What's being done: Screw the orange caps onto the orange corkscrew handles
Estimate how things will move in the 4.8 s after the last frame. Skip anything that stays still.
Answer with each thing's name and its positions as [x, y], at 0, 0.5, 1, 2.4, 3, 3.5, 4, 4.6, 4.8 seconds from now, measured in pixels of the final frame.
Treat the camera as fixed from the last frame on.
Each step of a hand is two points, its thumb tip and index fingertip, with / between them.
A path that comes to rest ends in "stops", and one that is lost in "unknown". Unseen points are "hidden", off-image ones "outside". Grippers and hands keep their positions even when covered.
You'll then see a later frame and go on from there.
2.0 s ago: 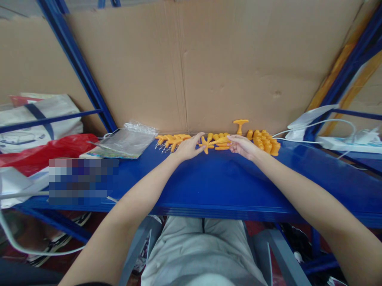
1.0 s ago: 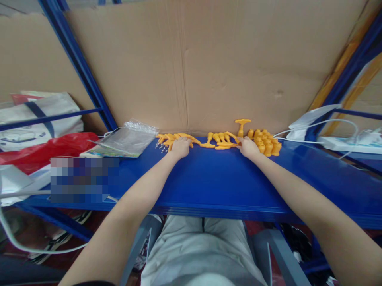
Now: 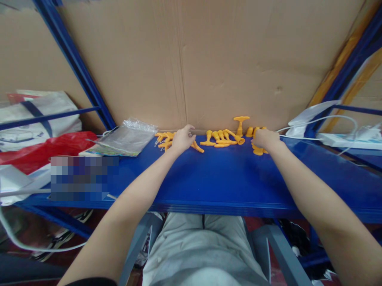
orange corkscrew handle: [196, 146] [198, 145] [200, 140] stops
orange cap: [258, 149] [241, 148] [230, 147] [223, 140] [222, 139] [220, 139] stops
left hand: [193, 135]/[194, 130] [199, 145]/[198, 147] [200, 143]/[203, 140] [199, 141]/[194, 141] [203, 142]/[203, 139] stops
right hand: [252, 139]/[253, 136] [237, 150]/[238, 149] [227, 149]/[228, 150] [221, 143]/[219, 139] [221, 143]/[216, 138] [220, 145]/[217, 134] [219, 136]/[224, 141] [218, 141]/[221, 138] [220, 132]/[226, 143]

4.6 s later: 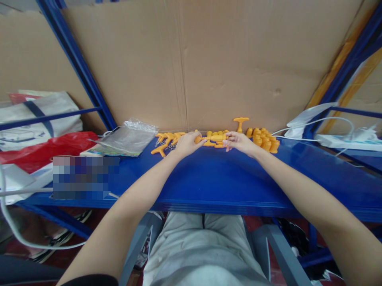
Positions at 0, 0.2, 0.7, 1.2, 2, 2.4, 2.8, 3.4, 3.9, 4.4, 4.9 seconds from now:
orange corkscrew handle: [199, 139] [201, 139] [201, 139] [201, 139] [230, 127] [228, 131] [231, 132] stops
orange cap: [218, 138] [219, 138] [220, 139] [219, 139] [240, 132] [235, 138] [237, 139] hidden hidden [241, 140] [241, 140]
orange corkscrew handle: hidden hidden hidden hidden hidden hidden hidden [189, 130] [195, 131] [202, 149] [203, 152]
left hand: [204, 139]/[200, 139] [205, 140]/[202, 138] [205, 140]/[202, 139] [205, 141]/[201, 139] [193, 144]/[194, 137] [193, 144]/[195, 139] [188, 145]/[193, 141] [187, 132]/[190, 129] [191, 131]/[192, 127] [195, 151]/[202, 149] [196, 155]/[200, 154]
right hand: [218, 141]/[221, 138] [220, 133]/[226, 143] [221, 131]/[224, 143] [220, 136]/[220, 140] [238, 136]/[236, 130] [233, 142]/[230, 134] [234, 141]/[234, 133] [236, 142]/[233, 133] [241, 137]/[236, 128] unknown

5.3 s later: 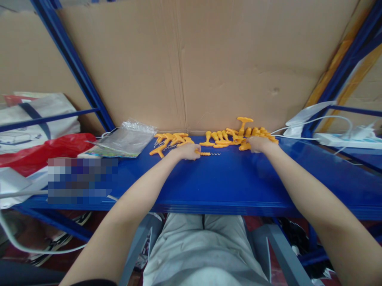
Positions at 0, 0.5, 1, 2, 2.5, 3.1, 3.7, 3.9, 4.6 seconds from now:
orange corkscrew handle: [202, 153] [201, 150] [200, 145] [200, 140] stops
orange cap: [244, 146] [231, 147] [227, 145] [221, 140] stops
left hand: [196, 156]/[198, 155] [196, 153]/[199, 150] [196, 150]/[198, 146] [200, 143]/[201, 139] [203, 142]/[201, 139] stops
right hand: [246, 147]/[245, 145] [236, 152]/[229, 147] [230, 151]/[225, 143] [220, 145]/[218, 137] [219, 140]/[221, 146] [218, 140]/[217, 139] [220, 140]/[220, 137] [220, 138]/[222, 140] [219, 137]/[222, 142]

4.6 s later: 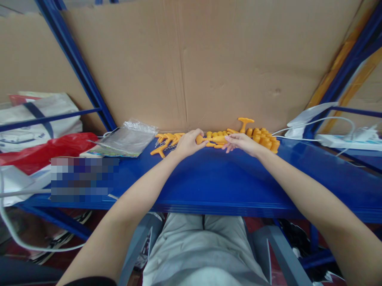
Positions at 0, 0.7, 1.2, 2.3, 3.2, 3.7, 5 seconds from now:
orange corkscrew handle: [201, 140] [202, 140] [201, 141] [228, 130] stops
orange cap: [220, 139] [221, 140] [218, 141] [238, 134] [237, 139] [237, 140] hidden
orange corkscrew handle: hidden hidden hidden hidden [190, 143] [190, 144] [202, 150]
left hand: [205, 141]/[202, 137] [206, 142]/[203, 139] [204, 142]/[202, 139] [194, 145]/[195, 141] [189, 146]/[192, 141] [185, 145]/[190, 140] [199, 149]/[197, 152]
right hand: [220, 137]/[223, 143] [221, 132]/[225, 145] [220, 137]/[221, 141] [233, 136]/[234, 131] [236, 137]/[235, 129] [252, 141]/[250, 139] [236, 151]/[238, 146]

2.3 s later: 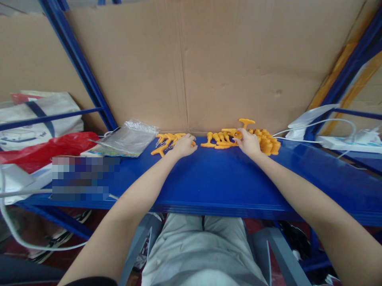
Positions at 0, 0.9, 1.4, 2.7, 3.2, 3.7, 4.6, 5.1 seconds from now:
orange corkscrew handle: hidden [191, 143] [191, 145] [202, 151] [202, 153] [201, 144] [204, 142] [204, 142]
orange cap: hidden hidden hidden [240, 152] [234, 149] [229, 142] [224, 139] [223, 141]
left hand: [195, 145]/[195, 142] [189, 147]/[192, 141] [186, 145]/[191, 140] [199, 150]/[197, 152] [198, 155]/[199, 153] [200, 147]/[200, 143] [204, 144]/[207, 140] [205, 145]/[208, 141]
right hand: [233, 137]/[235, 131] [237, 138]/[235, 130] [252, 143]/[251, 140] [236, 152]/[238, 147] [229, 154]/[232, 151] [227, 146]/[227, 142] [225, 142]/[218, 134] [225, 143]/[216, 137]

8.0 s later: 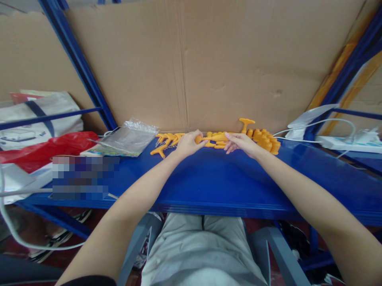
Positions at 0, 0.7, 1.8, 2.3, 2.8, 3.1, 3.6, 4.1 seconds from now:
right hand: [221, 133]/[224, 141] [223, 137]/[227, 138] [219, 136]/[222, 139] [221, 143]/[220, 137] [221, 138]/[221, 140] [221, 136]/[222, 140] [217, 146]/[215, 138] [219, 144]/[216, 139]

